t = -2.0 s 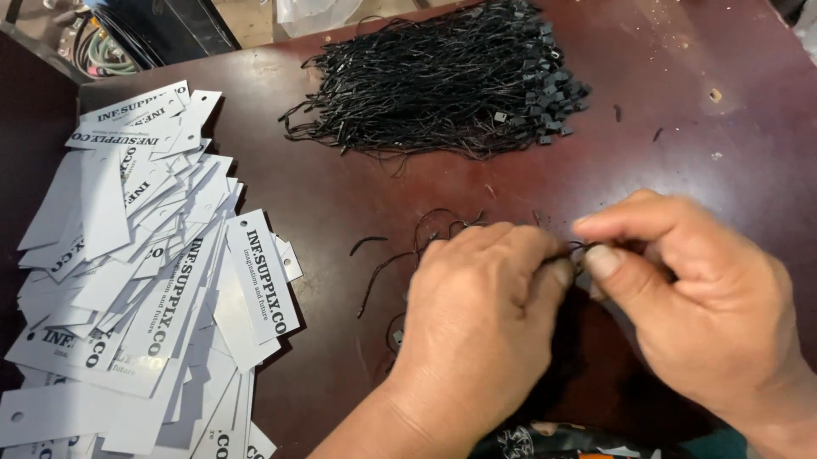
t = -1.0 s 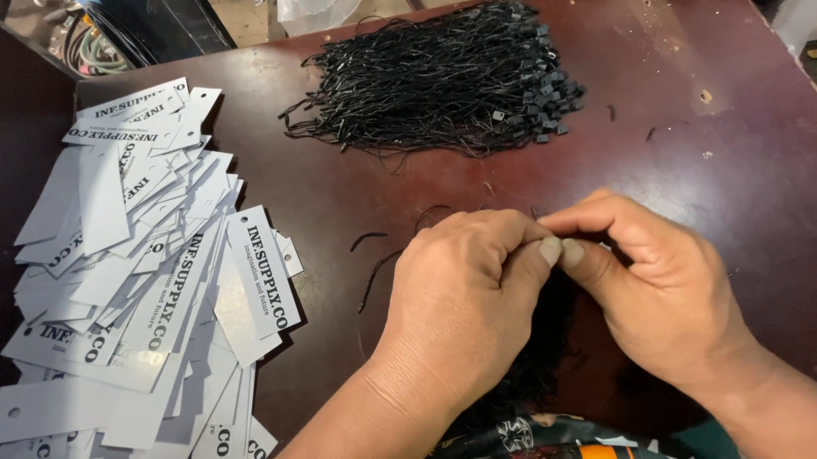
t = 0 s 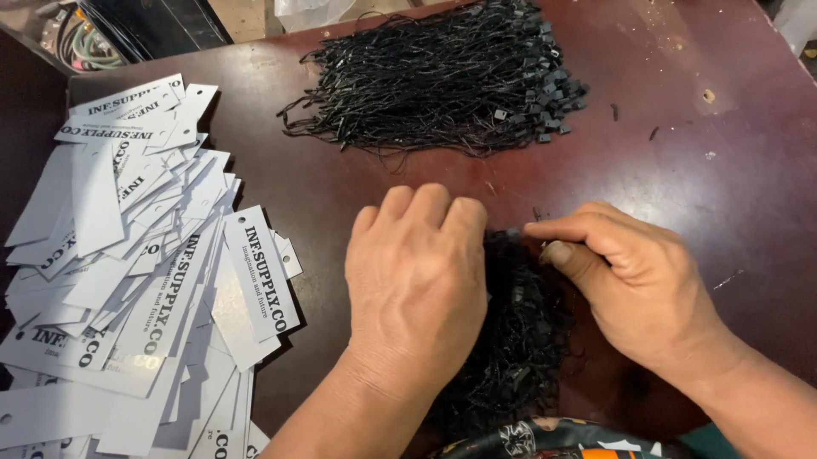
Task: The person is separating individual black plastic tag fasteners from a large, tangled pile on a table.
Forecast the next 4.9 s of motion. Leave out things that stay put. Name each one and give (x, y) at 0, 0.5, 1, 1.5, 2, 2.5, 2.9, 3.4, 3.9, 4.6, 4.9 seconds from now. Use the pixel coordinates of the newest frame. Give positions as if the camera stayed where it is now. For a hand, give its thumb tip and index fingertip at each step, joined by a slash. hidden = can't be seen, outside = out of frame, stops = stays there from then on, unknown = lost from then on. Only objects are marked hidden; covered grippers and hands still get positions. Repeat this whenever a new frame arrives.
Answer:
black string tag fastener: (508, 231) (512, 211) (521, 223) (518, 210) (516, 229) (523, 221) (520, 240) (492, 227) (467, 206) (460, 58) (461, 63)
left hand: (475, 222)/(464, 243) (487, 211)/(490, 241) (498, 215)/(493, 238) (493, 215)/(512, 239) (487, 227)/(500, 242) (473, 216)/(494, 248) (489, 260)/(497, 281) (429, 221)/(432, 262) (324, 188)/(338, 215) (330, 74)/(334, 96) (354, 90)/(354, 102)
right hand: (548, 247)/(529, 230) (544, 249)/(534, 235) (547, 247)/(536, 230) (549, 243)/(556, 234) (549, 239)/(554, 233) (555, 234)/(560, 233) (552, 241)/(558, 238) (565, 234)/(566, 232) (597, 213)/(607, 205) (603, 25)/(640, 66) (585, 20)/(606, 29)

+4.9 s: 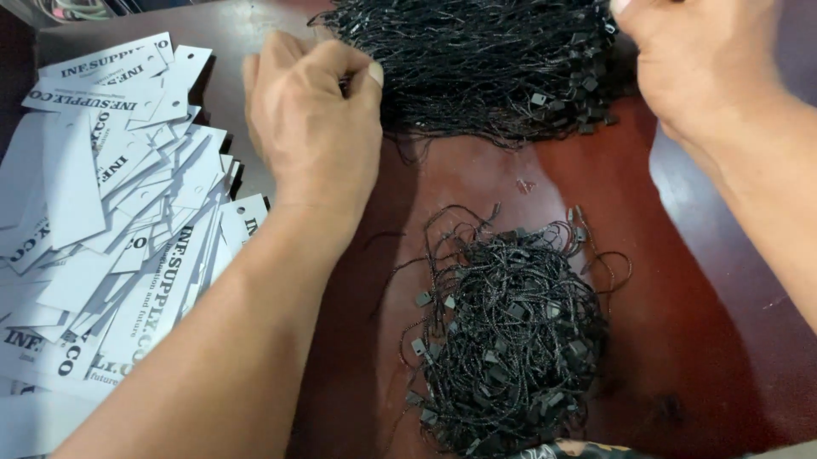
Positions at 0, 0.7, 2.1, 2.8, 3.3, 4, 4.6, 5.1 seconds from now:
black string tag fastener: hidden (600, 254) (602, 292) (611, 286) (581, 253) (545, 237) (538, 226) (538, 233)
left hand: (370, 66)/(369, 80) (567, 326)/(540, 257) (517, 316)/(518, 291) (543, 316)/(512, 235) (593, 280)/(584, 244) (508, 247)/(502, 267) (505, 262)/(522, 276) (479, 238)/(483, 258)
right hand: outside/(667, 5) (641, 269)/(626, 254) (672, 283)/(650, 281) (669, 286)/(664, 274) (598, 259)/(603, 243) (584, 221)/(588, 222) (595, 211)/(598, 216) (600, 211)/(604, 216)

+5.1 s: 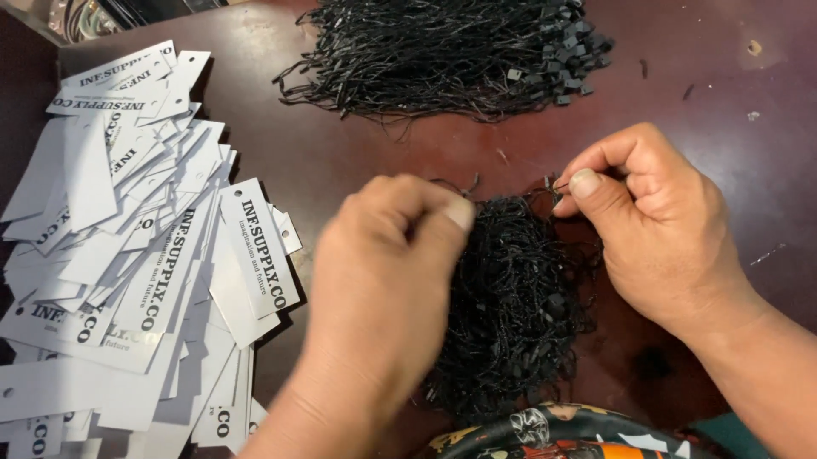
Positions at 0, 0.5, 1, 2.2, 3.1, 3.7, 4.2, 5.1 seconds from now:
black string tag fastener: (513, 195) (488, 175) (505, 181) (487, 175) (518, 190) (504, 151) (491, 100) (472, 26)
left hand: (453, 200)/(458, 219) (385, 183)/(392, 200) (382, 202)/(391, 218) (348, 189)/(340, 247) (432, 227)/(431, 242) (351, 173)/(351, 199) (340, 46)/(317, 69) (343, 69)/(352, 78)
right hand: (575, 172)/(580, 178) (596, 160)/(596, 165) (619, 153)/(634, 149) (619, 150)/(634, 146) (596, 165)/(594, 154) (648, 126)/(674, 117) (691, 21)/(710, 30) outside

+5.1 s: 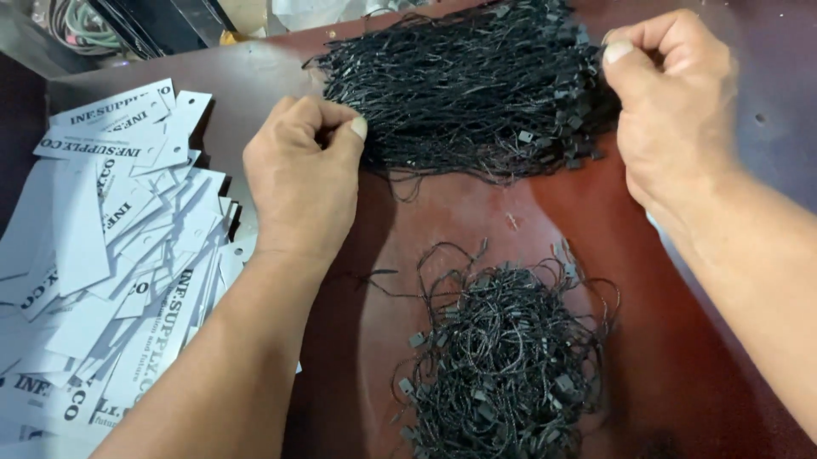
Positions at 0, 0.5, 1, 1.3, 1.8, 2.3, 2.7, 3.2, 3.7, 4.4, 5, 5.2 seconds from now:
black string tag fastener: hidden hidden hidden hidden hidden hidden hidden (570, 292) (584, 302) (618, 331) (657, 296) (658, 270)
left hand: (351, 123)/(360, 133) (345, 129)/(355, 135) (357, 144)/(367, 130) (523, 333)/(515, 311) (517, 328)/(511, 305) (518, 327)/(511, 307) (518, 332)/(512, 311) (519, 330)/(513, 309) (533, 340)/(515, 317) (605, 361)/(589, 365) (555, 321)/(552, 329) (518, 325)/(528, 312)
right hand: (614, 51)/(612, 48) (605, 60)/(604, 56) (683, 206)/(676, 181) (613, 323)/(602, 303) (626, 335)/(613, 316) (610, 435)/(598, 378) (586, 326)/(580, 276) (585, 298)/(595, 299) (628, 300)/(629, 292) (661, 321)/(670, 306) (804, 251)/(812, 231) outside

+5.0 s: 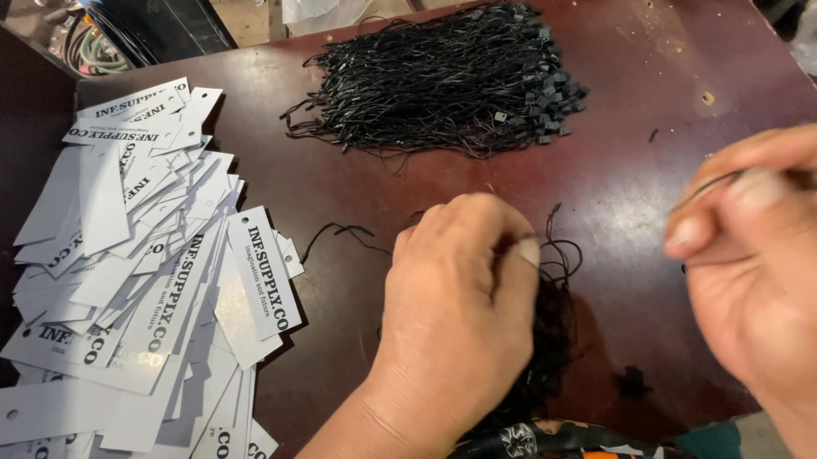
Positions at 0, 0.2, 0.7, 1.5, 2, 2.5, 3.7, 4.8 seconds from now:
black string tag fastener: (613, 227) (613, 208) (634, 206) (510, 211) (500, 211) (474, 160) (478, 154) (495, 183)
left hand: (524, 246)/(522, 254) (495, 260)/(503, 249) (539, 258)/(545, 276) (358, 212)/(379, 237) (345, 208)/(377, 246) (329, 145)/(353, 172) (349, 154)/(369, 177) (378, 177)/(388, 181)
right hand: (736, 186)/(738, 166) (769, 165)/(752, 154) (745, 175)/(744, 160) (656, 205)/(656, 200) (638, 204)/(637, 203) (614, 161)/(607, 161) (600, 144)/(604, 142) (597, 151)/(600, 155)

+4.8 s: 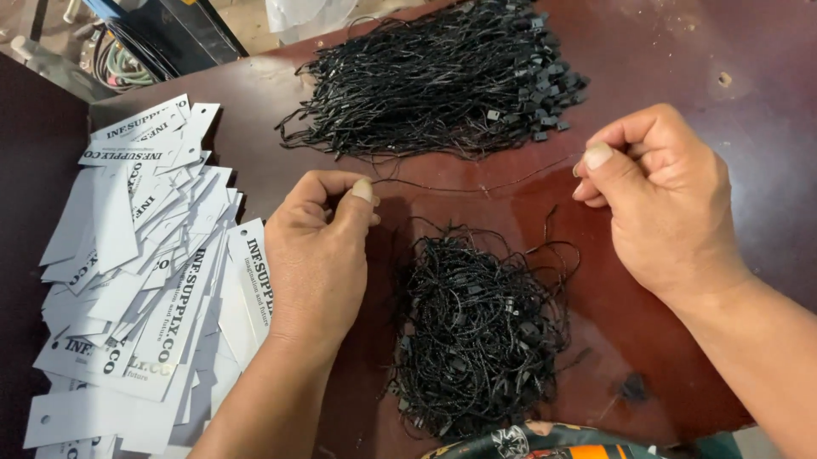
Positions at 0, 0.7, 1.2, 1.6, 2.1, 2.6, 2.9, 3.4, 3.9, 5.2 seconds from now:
black string tag fastener: (483, 190) (473, 149) (473, 146) (458, 67) (450, 76) (448, 80) hidden hidden hidden hidden
left hand: (362, 192)/(373, 195) (332, 163)/(353, 191) (325, 155)/(346, 185) (324, 100)/(332, 104) (328, 110)/(335, 120) (330, 113)/(337, 119) (321, 111)/(325, 101) (446, 241)/(438, 225) (474, 268)/(451, 249) (473, 243)/(477, 253)
right hand: (591, 150)/(595, 154) (615, 118)/(616, 122) (616, 121)/(614, 124) (596, 26)/(597, 47) (564, 33)/(563, 29) (560, 35)/(556, 33) (605, 25)/(594, 10) (542, 256)/(533, 240) (533, 287)/(526, 266) (561, 233)/(551, 224)

